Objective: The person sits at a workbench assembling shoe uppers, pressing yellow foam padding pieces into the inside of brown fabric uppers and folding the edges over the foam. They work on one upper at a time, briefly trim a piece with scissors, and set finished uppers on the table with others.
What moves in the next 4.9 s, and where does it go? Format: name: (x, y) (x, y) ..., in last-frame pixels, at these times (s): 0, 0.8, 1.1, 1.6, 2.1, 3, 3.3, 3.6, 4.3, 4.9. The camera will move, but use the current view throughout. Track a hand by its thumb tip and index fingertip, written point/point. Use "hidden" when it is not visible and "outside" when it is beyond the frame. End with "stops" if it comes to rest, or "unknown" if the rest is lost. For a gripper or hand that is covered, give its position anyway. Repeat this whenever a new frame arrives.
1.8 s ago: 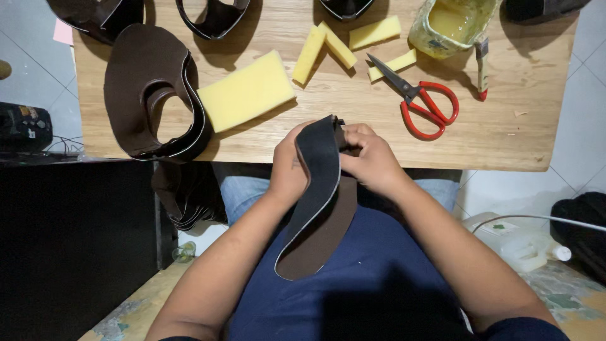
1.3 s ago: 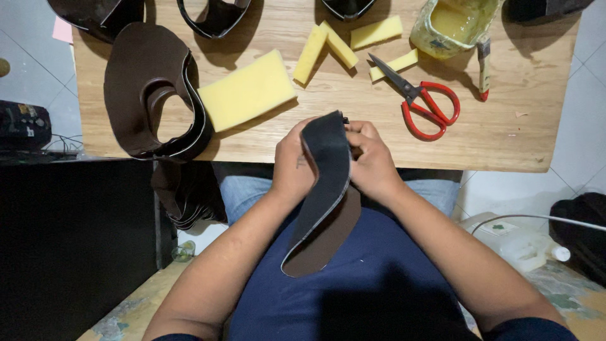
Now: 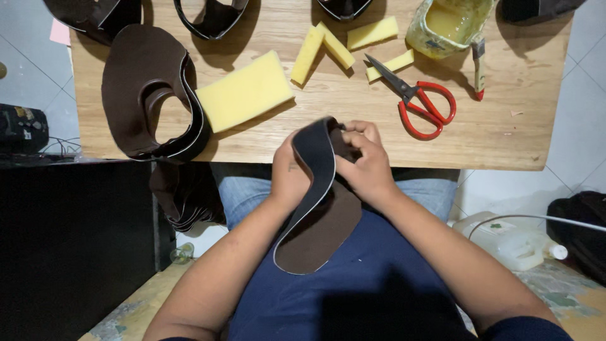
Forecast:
brown and black shoe upper: (318, 197) (316, 202) (288, 214) (269, 210) (307, 207) (314, 210) (306, 206) (294, 206) stops
left hand: (327, 153)/(319, 130) (329, 155)/(318, 125) (306, 135)/(314, 126) (304, 138)/(308, 126) (315, 139)/(314, 137) (323, 145)/(323, 140) (327, 148)/(324, 132) (322, 150)/(325, 137) (318, 146)/(326, 144) (324, 147)/(325, 146)
right hand: (329, 157)/(337, 141) (329, 158)/(330, 144) (327, 170)/(337, 157) (323, 197)/(329, 181) (332, 160)/(349, 140) (336, 155)/(348, 154) (337, 156)/(348, 157) (332, 167)/(348, 157) (337, 164)/(338, 164) (340, 156)/(343, 152)

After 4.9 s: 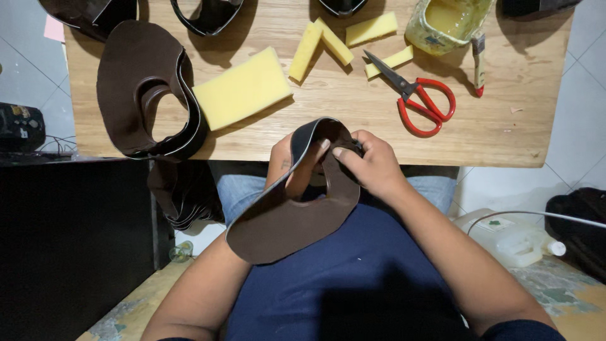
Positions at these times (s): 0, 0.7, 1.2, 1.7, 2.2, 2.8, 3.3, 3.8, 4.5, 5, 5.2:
brown and black shoe upper: (295, 205) (306, 197) (313, 200) (308, 202) (309, 193) (293, 198) (294, 197) (298, 193) (293, 204) (306, 189) (305, 198)
left hand: (323, 144)/(324, 143) (323, 133)/(326, 131) (323, 147)/(323, 132) (320, 141)/(310, 130) (320, 135)/(306, 125) (312, 131)/(311, 122) (318, 130)/(321, 124) (320, 131)/(317, 123) (324, 136)/(323, 127) (322, 140)/(326, 129) (321, 145)/(324, 133)
right hand: (338, 154)/(342, 149) (348, 148)/(353, 149) (346, 152)/(357, 144) (340, 161)/(346, 154) (336, 154)/(346, 146) (333, 156)/(343, 138) (325, 162)/(327, 147) (325, 152)/(345, 150) (332, 151)/(338, 149) (339, 150)/(350, 144) (339, 154)/(351, 146)

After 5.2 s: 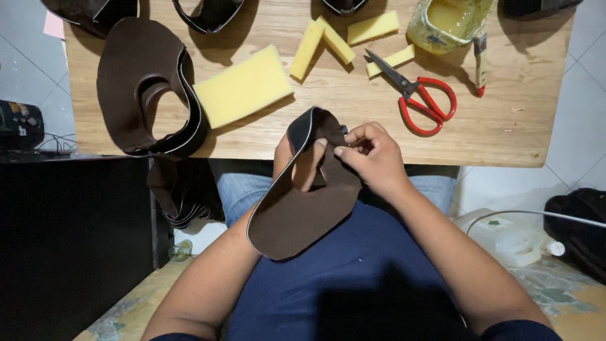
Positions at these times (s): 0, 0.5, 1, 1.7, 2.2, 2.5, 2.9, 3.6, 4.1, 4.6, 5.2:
brown and black shoe upper: (305, 197) (308, 200) (317, 201) (291, 194) (411, 70) (350, 74) (340, 71) (421, 87) (384, 63) (344, 45) (343, 88)
left hand: (321, 144)/(324, 132) (328, 143)/(323, 138) (326, 145)/(328, 142) (331, 144)/(330, 132) (316, 136)/(320, 107) (333, 129)/(334, 119) (321, 127)/(325, 118) (330, 134)/(316, 101) (317, 133)/(306, 96) (317, 135)/(318, 116) (292, 136)/(316, 139)
right hand: (339, 153)/(351, 145) (339, 150)/(348, 143) (340, 146)/(357, 135) (347, 142)/(344, 137) (361, 130)/(357, 126) (349, 133)/(346, 123) (351, 125)/(354, 107) (359, 117)/(355, 119) (360, 130)/(358, 111) (425, 130)/(365, 108) (398, 117)/(369, 110)

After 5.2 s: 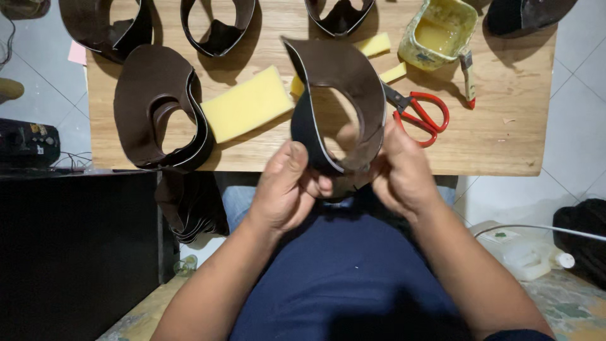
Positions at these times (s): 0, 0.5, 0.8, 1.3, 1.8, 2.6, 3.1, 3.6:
brown and black shoe upper: (339, 104) (349, 102) (350, 111) (333, 135) (337, 104) (136, 76) (156, 88) (133, 82)
left hand: (293, 150)/(316, 153) (320, 147)/(336, 154) (319, 141)/(329, 158) (301, 121)/(312, 139) (273, 144)/(260, 116) (197, 140)/(163, 118) (215, 152)/(196, 125) (226, 80)/(217, 78)
right hand: (393, 130)/(366, 124) (343, 182)/(359, 175) (339, 184)/(358, 177) (334, 203)/(348, 185) (331, 200)/(330, 181) (341, 152)/(345, 133) (336, 133)/(338, 123) (331, 139)/(333, 129)

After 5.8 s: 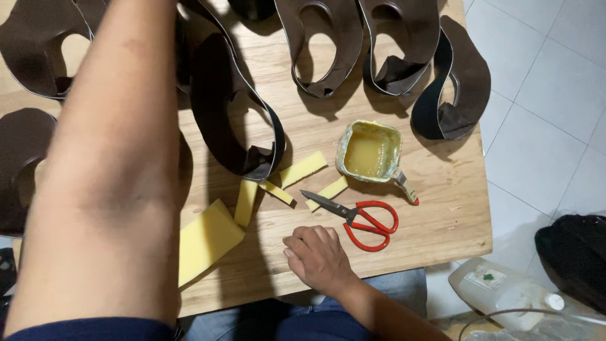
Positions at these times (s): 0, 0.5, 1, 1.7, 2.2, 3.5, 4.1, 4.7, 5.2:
brown and black shoe upper: (251, 9) hidden hidden (290, 174) (197, 181) (265, 241) (252, 244) (247, 243) (256, 236)
red-handled scissors: (352, 215) (352, 215) (352, 215) (352, 215) (356, 178) (312, 306) (307, 305) (304, 300) (300, 303)
right hand: (288, 252)/(286, 240) (287, 252)/(285, 240) (288, 247)/(289, 223) (326, 220)/(319, 197) (375, 189)/(373, 174) (304, 293)/(299, 288) (301, 290)/(299, 285) stops

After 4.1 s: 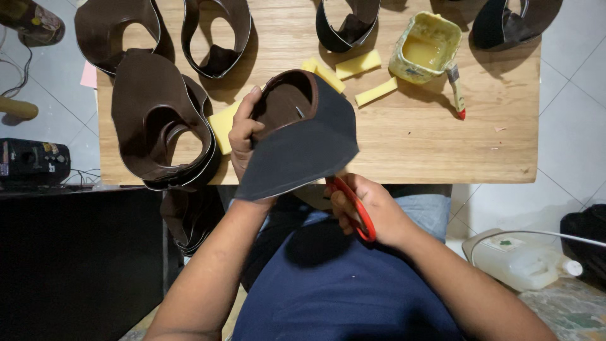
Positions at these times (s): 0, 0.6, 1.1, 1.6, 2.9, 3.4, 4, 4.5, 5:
brown and black shoe upper: (298, 134) (295, 131) (302, 130) (306, 137) (230, 137) (275, 191) (263, 176) (261, 170) (263, 164)
red-handled scissors: (343, 191) (340, 187) (338, 186) (339, 190) (413, 122) (416, 127) stops
yellow foam strip: (329, 78) (329, 78) (329, 78) (329, 78) (329, 78) (329, 78) (329, 78) (328, 76) (349, 95)
left hand: (300, 137)/(263, 123) (295, 135)/(263, 124) (295, 135)/(266, 122) (300, 139)/(266, 125) (306, 170)/(286, 148) (329, 190)/(318, 167) (302, 165)/(301, 158) (297, 160)/(299, 138) (299, 151)/(300, 126)
right hand: (333, 192)/(329, 195) (335, 193)/(330, 196) (333, 194)/(330, 196) (332, 195)/(328, 197) (393, 142)/(401, 123) (342, 163)/(338, 151) (321, 149)/(326, 142) (333, 101)/(338, 93) (359, 113)/(363, 106)

